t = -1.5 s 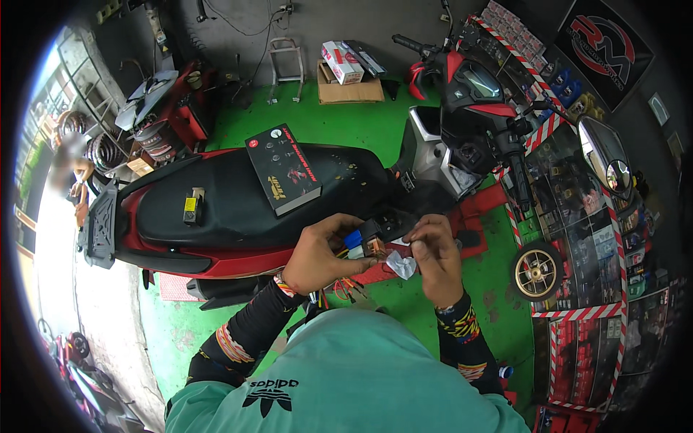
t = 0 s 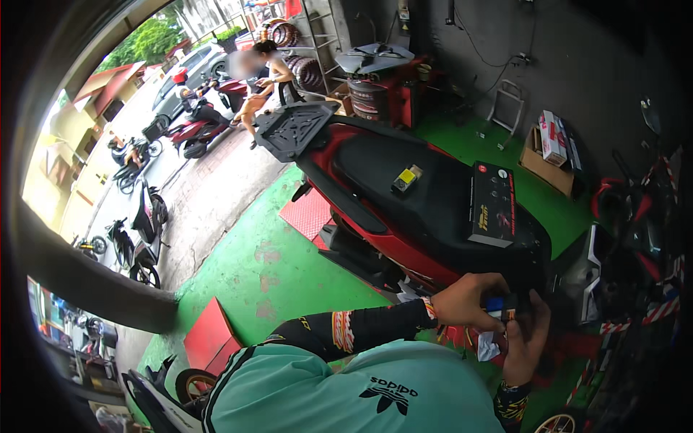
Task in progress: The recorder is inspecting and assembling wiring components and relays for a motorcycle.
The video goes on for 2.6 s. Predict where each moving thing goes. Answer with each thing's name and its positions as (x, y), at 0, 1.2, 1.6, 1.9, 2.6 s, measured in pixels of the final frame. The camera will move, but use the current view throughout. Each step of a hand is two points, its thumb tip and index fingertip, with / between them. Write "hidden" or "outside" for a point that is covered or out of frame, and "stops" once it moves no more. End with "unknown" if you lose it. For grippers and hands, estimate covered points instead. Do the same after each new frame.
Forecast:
relay bundle with colored wires: (499, 307) (478, 302) (477, 301) (477, 303) (479, 309)
black electrical tape roll: hidden (498, 329) (502, 328) (498, 322) (497, 313)
left hand: (496, 327)/(503, 294) (481, 321)/(482, 293) (477, 313)/(474, 293) (474, 310)/(471, 295) (476, 310)/(471, 307)
right hand: (512, 324)/(526, 304) (479, 331)/(510, 304) (482, 324)/(501, 323) (476, 330)/(487, 318) (481, 319)/(488, 316)

